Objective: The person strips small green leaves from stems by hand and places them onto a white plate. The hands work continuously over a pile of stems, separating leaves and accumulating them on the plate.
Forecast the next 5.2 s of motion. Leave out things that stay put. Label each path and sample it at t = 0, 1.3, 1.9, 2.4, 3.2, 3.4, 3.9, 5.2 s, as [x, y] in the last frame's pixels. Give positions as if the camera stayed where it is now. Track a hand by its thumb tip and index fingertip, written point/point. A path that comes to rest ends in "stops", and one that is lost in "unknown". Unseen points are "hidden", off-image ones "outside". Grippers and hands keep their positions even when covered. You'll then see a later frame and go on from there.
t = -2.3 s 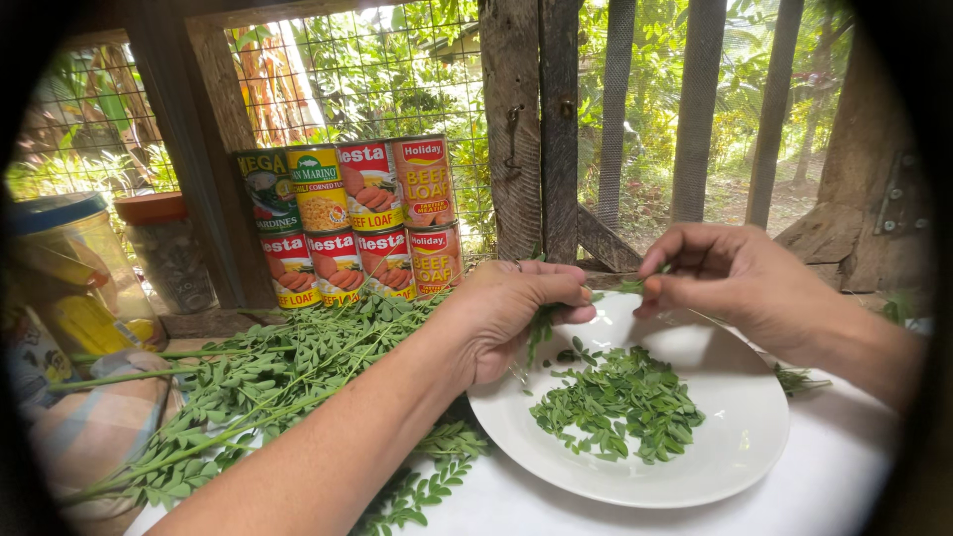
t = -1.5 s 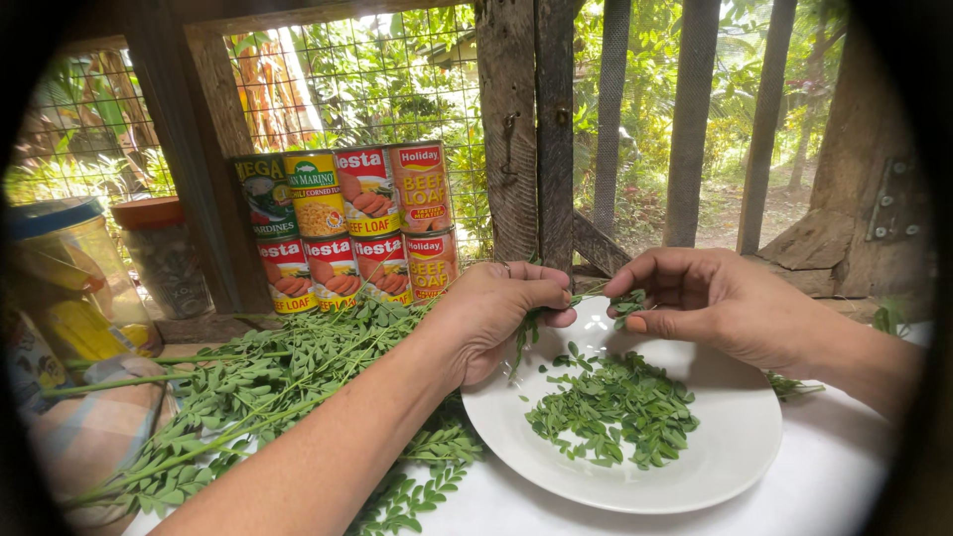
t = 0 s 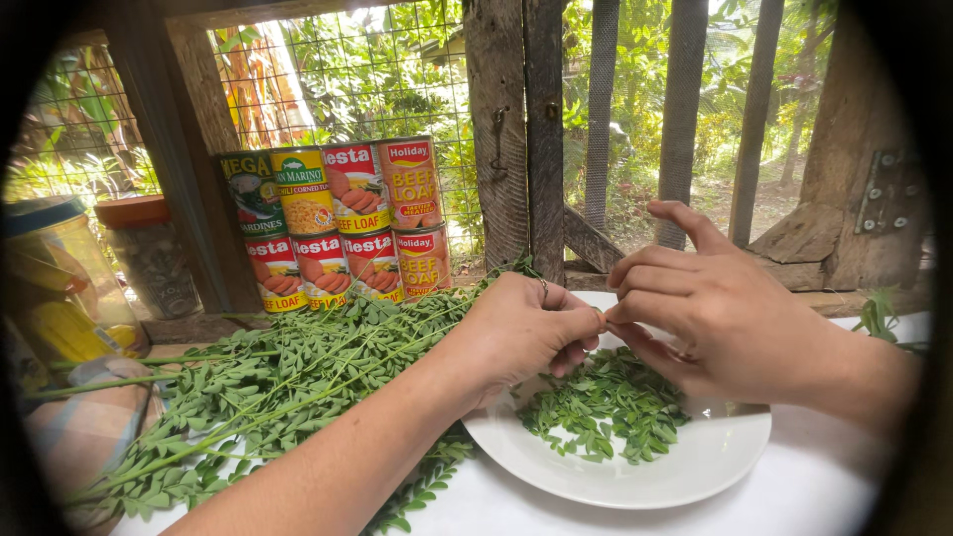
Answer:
small bunch of leafy green sprigs: [548, 331] [540, 346] [554, 351] [552, 340] [551, 339] [556, 347] [560, 349] [566, 343]
left hand: [599, 321]/[593, 339] [594, 317]/[591, 339] [613, 319]/[610, 330] [598, 306]/[603, 327] [596, 304]/[600, 325] [602, 312]/[603, 331] [612, 323]/[607, 337] [608, 310]/[614, 321]
right hand: [628, 340]/[622, 325] [759, 360]/[769, 361] [629, 357]/[601, 307] [624, 329]/[591, 291] [659, 306]/[655, 296] [731, 292]/[734, 292] [677, 287]/[665, 269] [635, 327]/[618, 304]

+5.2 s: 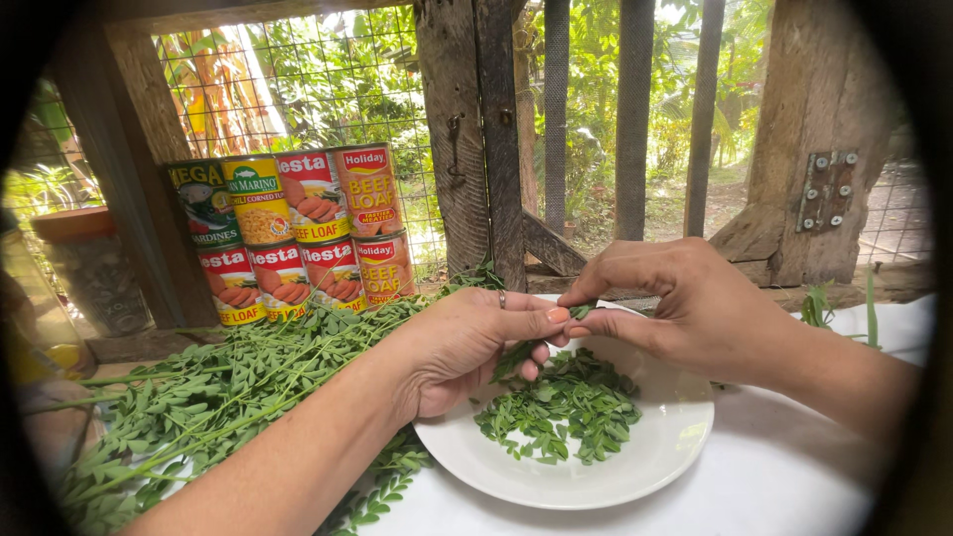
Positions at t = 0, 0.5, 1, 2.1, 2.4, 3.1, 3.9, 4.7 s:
small bunch of leafy green sprigs: [520, 348] [516, 346] [507, 347] [500, 346] [511, 352] [499, 339] [518, 351] [528, 348]
left hand: [560, 314]/[568, 325] [555, 310]/[561, 323] [543, 318]/[553, 327] [536, 317]/[544, 327] [554, 318]/[557, 336] [541, 306]/[540, 319] [569, 327]/[568, 338] [560, 326]/[577, 329]
right hand: [585, 331]/[569, 308] [579, 327]/[560, 302] [587, 333]/[577, 321] [603, 306]/[584, 300] [588, 332]/[575, 315] [671, 312]/[679, 315] [612, 302]/[598, 286] [584, 333]/[572, 317]

